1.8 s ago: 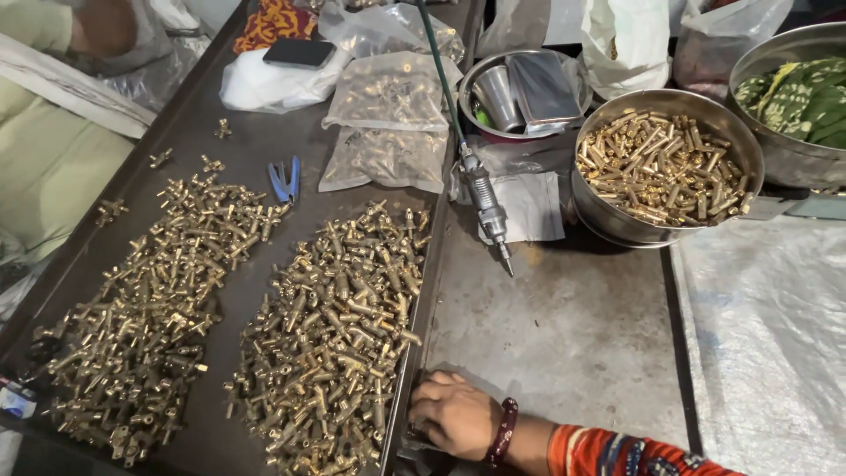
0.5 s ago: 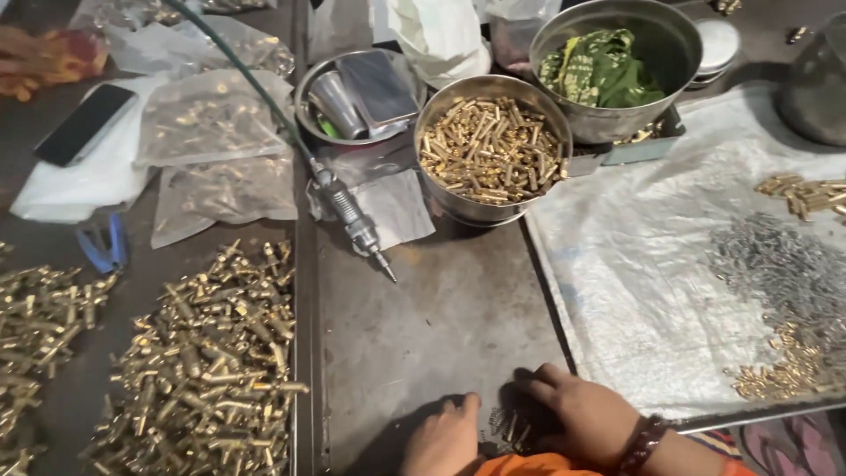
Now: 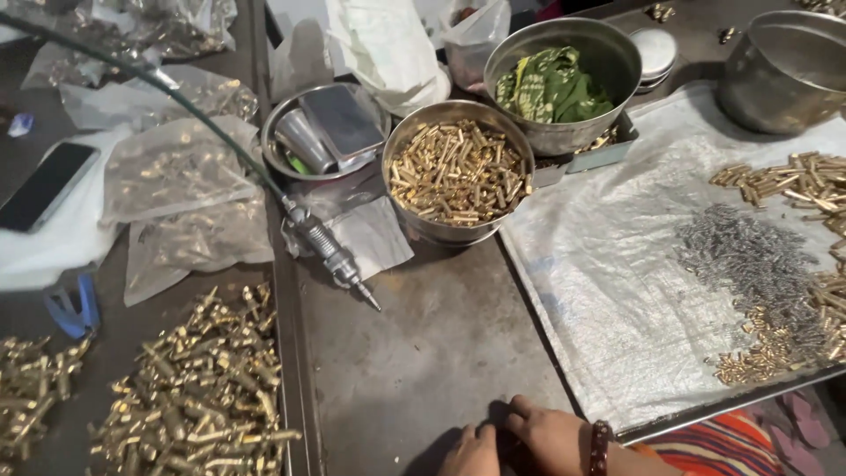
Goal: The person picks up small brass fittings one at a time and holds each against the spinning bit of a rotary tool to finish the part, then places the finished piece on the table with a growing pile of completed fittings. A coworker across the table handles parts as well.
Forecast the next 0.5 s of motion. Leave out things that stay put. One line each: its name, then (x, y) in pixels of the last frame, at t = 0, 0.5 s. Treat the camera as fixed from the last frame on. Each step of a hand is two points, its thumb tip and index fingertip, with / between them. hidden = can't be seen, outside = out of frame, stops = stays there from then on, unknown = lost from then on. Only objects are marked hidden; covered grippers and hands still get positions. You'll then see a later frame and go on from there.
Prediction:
handful of small springs and brass pins: (509, 456) (501, 436)
left hand: (505, 467)/(489, 435) (511, 442)/(504, 421)
right hand: (516, 457)/(507, 422) (517, 440)/(513, 419)

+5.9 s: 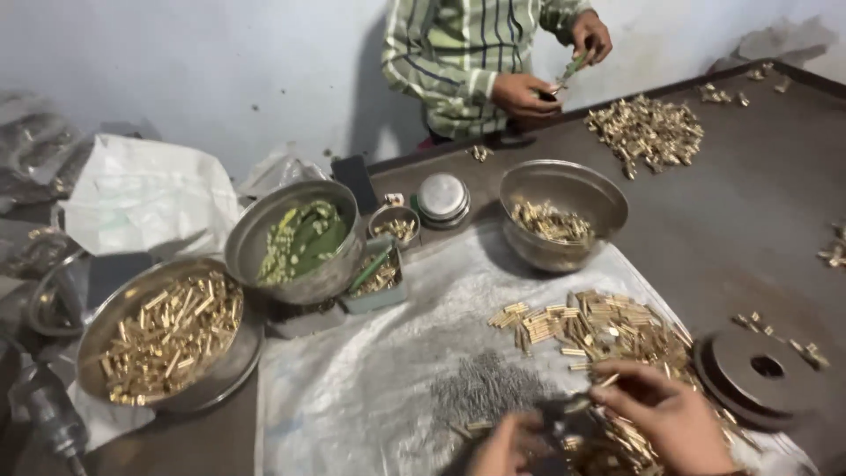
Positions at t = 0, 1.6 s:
brass valve fitting: (582, 405) (499, 444)
left hand: (543, 446)/(537, 406) (480, 444)/(486, 419)
right hand: (606, 385)/(604, 364) (532, 444)/(522, 436)

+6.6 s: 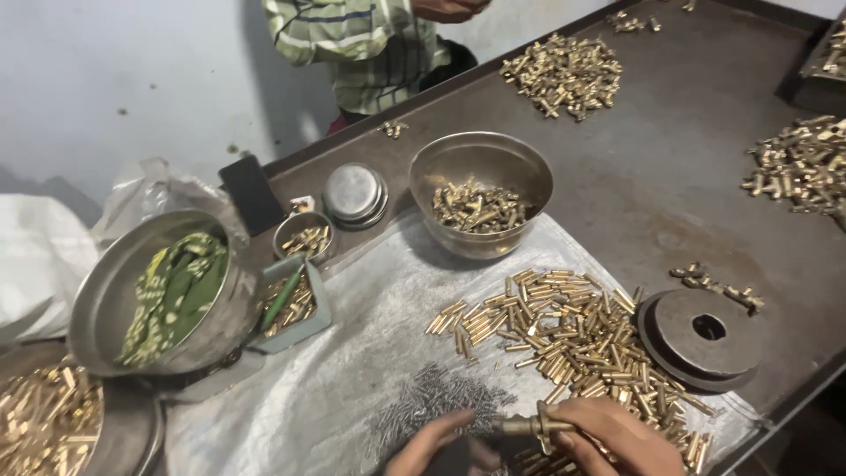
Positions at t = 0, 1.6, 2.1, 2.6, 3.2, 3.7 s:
brass valve fitting: (539, 427) (537, 459) (534, 455) outside outside outside
right hand: (565, 435)/(558, 408) (578, 453)/(565, 451) (575, 436)/(566, 438) (553, 470)/outside outside (561, 466)/(561, 462)

